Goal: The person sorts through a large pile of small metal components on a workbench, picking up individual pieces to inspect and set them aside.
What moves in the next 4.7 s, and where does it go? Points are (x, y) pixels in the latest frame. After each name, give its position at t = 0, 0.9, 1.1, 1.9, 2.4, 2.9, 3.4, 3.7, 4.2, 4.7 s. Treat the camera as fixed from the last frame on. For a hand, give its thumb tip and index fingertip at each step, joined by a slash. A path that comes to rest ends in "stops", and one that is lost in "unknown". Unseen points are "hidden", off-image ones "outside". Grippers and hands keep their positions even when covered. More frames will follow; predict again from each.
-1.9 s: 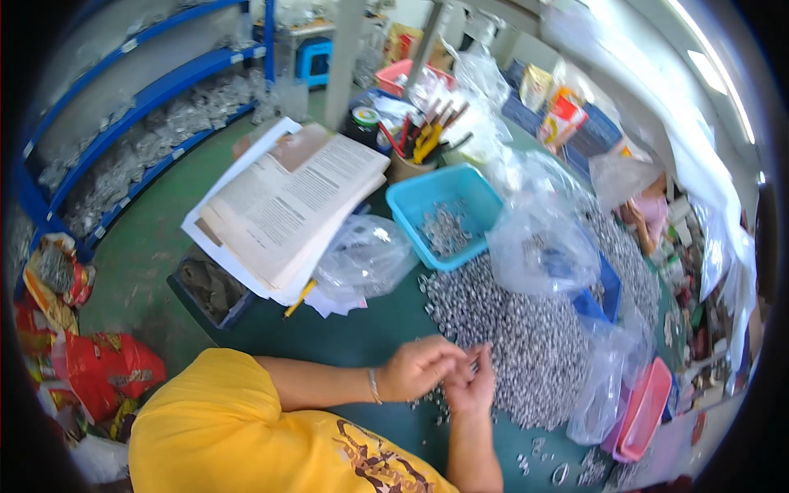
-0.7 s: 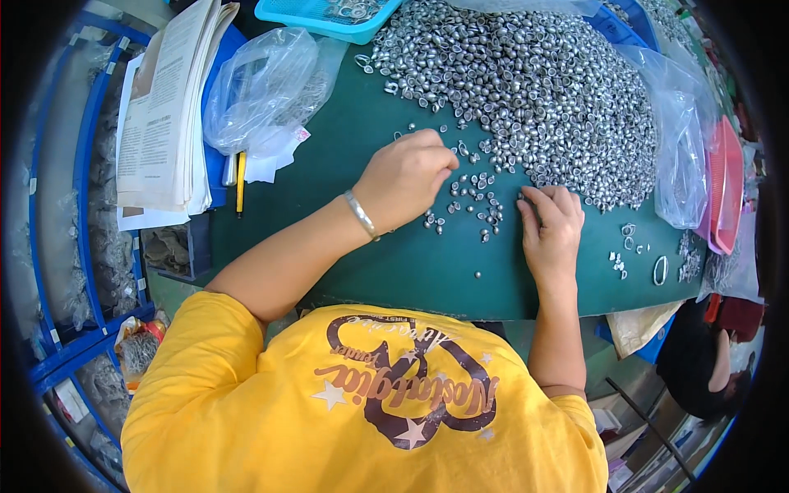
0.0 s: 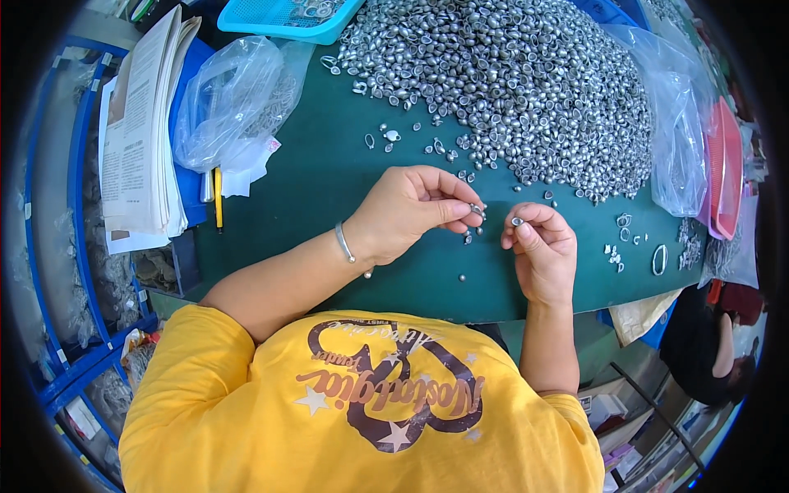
handful of silver metal caps: (476, 210) hidden hidden (485, 213) (467, 194) (448, 176) hidden hidden hidden hidden
handful of silver metal caps: (517, 222) (533, 235) (537, 238) (567, 222) (550, 222) (532, 222) (512, 222) (510, 227) hidden hidden
left hand: (466, 206)/(475, 199) (459, 190)/(459, 184) (472, 199)/(476, 194) (478, 211)/(487, 207) (453, 180)/(456, 173) (478, 191)/(475, 190) (457, 185)/(472, 185) (454, 194)/(465, 199) (457, 219)/(458, 209) (464, 223)/(467, 217)
right hand: (520, 225)/(519, 212) (536, 224)/(538, 217) (540, 238)/(535, 233) (572, 212)/(561, 214) (524, 191)/(522, 187) (533, 187)/(536, 182) (519, 214)/(510, 210) (516, 222)/(509, 218) (496, 207)/(491, 198) (491, 224)/(487, 216)

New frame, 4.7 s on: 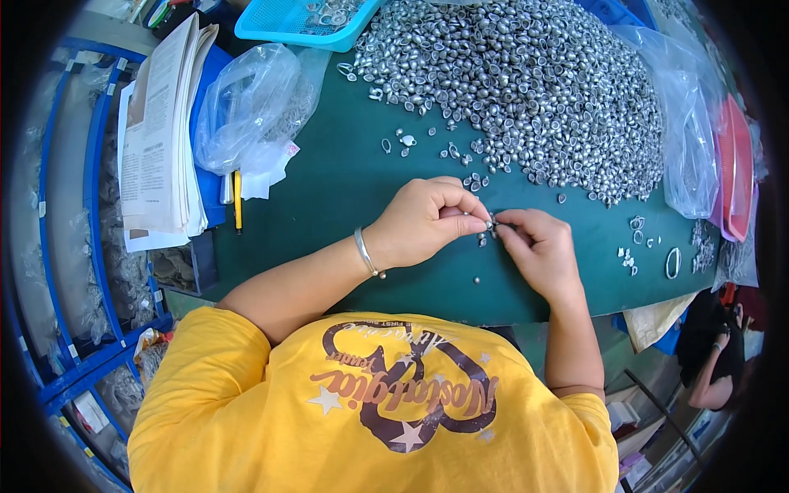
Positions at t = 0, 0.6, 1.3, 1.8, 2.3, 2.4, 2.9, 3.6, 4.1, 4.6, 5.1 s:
small silver metal cap: (476, 280) (476, 280) (476, 280) (476, 280) (476, 280) (476, 280) (476, 277) (494, 285) (508, 263) hidden hidden
small silver metal cap: hidden hidden (482, 239) (482, 239) (482, 239) (482, 239) (490, 242) (465, 231) (445, 224) hidden hidden
handful of silver metal caps: hidden hidden hidden hidden (439, 210) (438, 211) (430, 215) (420, 222) (422, 242) hidden hidden
handful of silver metal caps: hidden (504, 235) (515, 246) (523, 255) hidden hidden hidden hidden hidden (515, 240) (510, 234)
left hand: (478, 226)/(481, 220) (465, 211)/(471, 211) (474, 219)/(478, 212) (476, 225)/(475, 222) (466, 189)/(469, 190) (472, 207)/(472, 210) (482, 242)/(487, 236) (458, 235)/(462, 230) (430, 221)/(444, 215) (419, 206)/(430, 197) (444, 215)/(440, 206)
right hand: (505, 228)/(502, 219) (509, 235)/(504, 234) (503, 242)/(504, 236) (526, 258)/(525, 247) (493, 245)/(497, 240) (497, 241)/(501, 238) (485, 279)/(489, 275) (490, 289)/(490, 277) (518, 256)/(511, 258) (484, 226)/(483, 228) (472, 217)/(472, 207)

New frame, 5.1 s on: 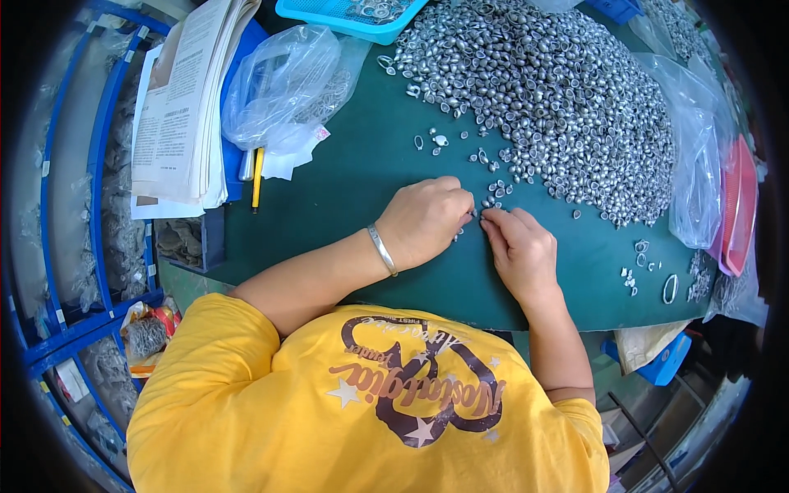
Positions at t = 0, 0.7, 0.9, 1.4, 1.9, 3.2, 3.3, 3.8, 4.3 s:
handful of silver metal caps: hidden (421, 209) (417, 203) (409, 190) hidden hidden hidden hidden (442, 236)
handful of silver metal caps: (528, 244) (523, 235) (521, 232) hidden hidden hidden hidden hidden (492, 215)
left hand: (466, 218)/(464, 209) (436, 189)/(445, 190) (461, 207)/(459, 200) (425, 166)/(429, 175) (447, 205)/(449, 200) (462, 219)/(458, 215) (465, 208)/(463, 210) (458, 205)/(468, 205) (455, 208)/(468, 207)
right hand: (493, 224)/(494, 214) (479, 219)/(483, 213) (492, 235)/(494, 229) (482, 201)/(486, 195) (492, 193)/(494, 186) (487, 202)/(484, 206) (484, 206)/(482, 214) (492, 205)/(488, 204) (503, 204)/(488, 206)

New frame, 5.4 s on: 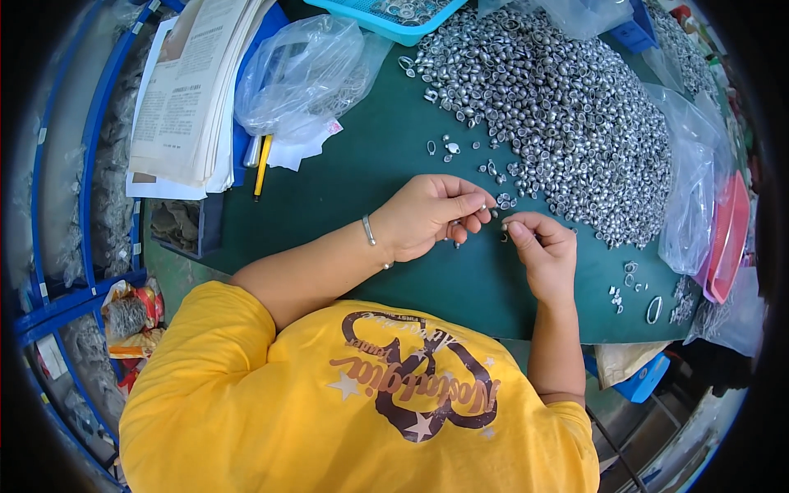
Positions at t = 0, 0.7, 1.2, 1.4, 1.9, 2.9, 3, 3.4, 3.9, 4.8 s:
handful of silver metal caps: (456, 222) (447, 210) (453, 206) (455, 205) (460, 201) (445, 177) (445, 173) (445, 173) (441, 190) hidden
left hand: (477, 198)/(490, 203) (461, 193)/(477, 187) (491, 208)/(489, 201) (493, 214)/(492, 204) (489, 216)/(488, 203) (478, 184)/(479, 182) (472, 177)/(475, 178) (467, 174)/(470, 175) (458, 173)/(464, 174) (468, 162)/(468, 159)
right hand: (511, 225)/(507, 222) (511, 220)/(513, 222) (540, 219)/(533, 221) (542, 223)/(537, 226) (514, 207)/(520, 203) (515, 187)/(519, 187) (514, 187)/(518, 187) (519, 187)/(512, 188) (534, 204)/(530, 201) (497, 175)/(497, 172)

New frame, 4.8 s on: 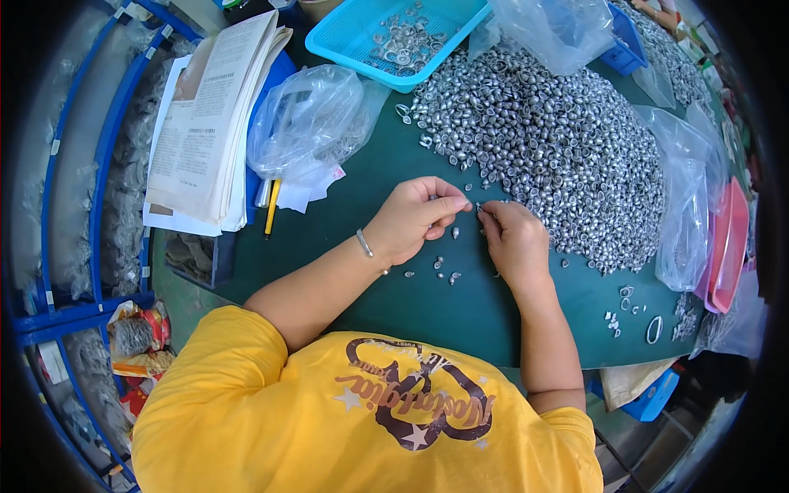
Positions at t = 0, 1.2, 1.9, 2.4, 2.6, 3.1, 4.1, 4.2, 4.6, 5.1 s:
handful of silver metal caps: hidden hidden hidden hidden hidden (495, 301) (504, 290) (506, 290) (487, 288) (483, 288)
left hand: (460, 203)/(460, 200) (466, 185)/(467, 182) (438, 199)/(441, 206) (441, 259)/(442, 256) (439, 261)/(438, 258) (429, 268)/(426, 262) (431, 263)/(444, 265) (423, 251)/(433, 254) (434, 275)/(433, 270) (457, 247)/(463, 234)
right hand: (489, 213)/(490, 210) (501, 217)/(502, 213) (488, 229)/(488, 224) (465, 281)/(465, 275) (467, 276)/(468, 273) (482, 279)/(478, 271) (506, 266)/(503, 267) (495, 269)/(494, 271) (459, 286)/(464, 282) (456, 280)/(458, 273)

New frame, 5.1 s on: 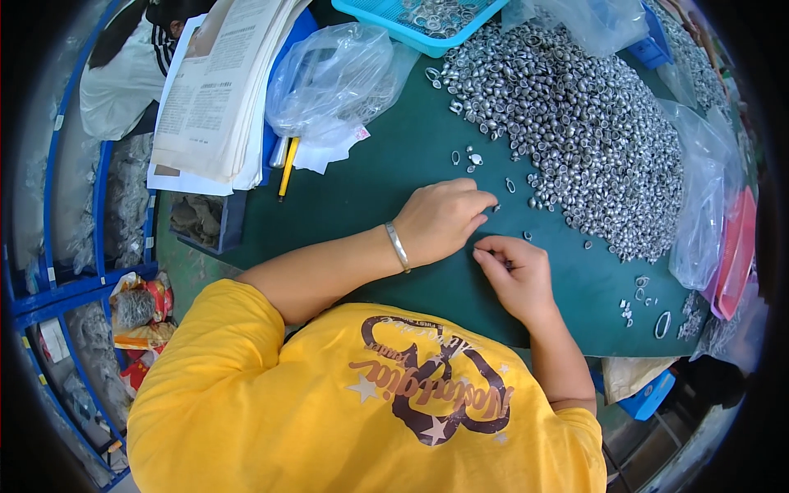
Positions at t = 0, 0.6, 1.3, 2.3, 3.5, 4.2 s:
small silver metal cap: (496, 207) (485, 201) (471, 194) hidden hidden hidden
handful of silver metal caps: hidden hidden (432, 216) hidden (491, 178) (489, 190)
left hand: (482, 219)/(489, 206) (482, 203)/(482, 197) (454, 184)/(463, 192) (531, 191)/(531, 185) (504, 157)/(510, 161) (520, 203)/(517, 202)
right hand: (479, 253)/(482, 247) (514, 258)/(507, 257) (506, 240)/(502, 239) (545, 202)/(548, 197) (539, 207)/(541, 204) (531, 210)/(532, 202)

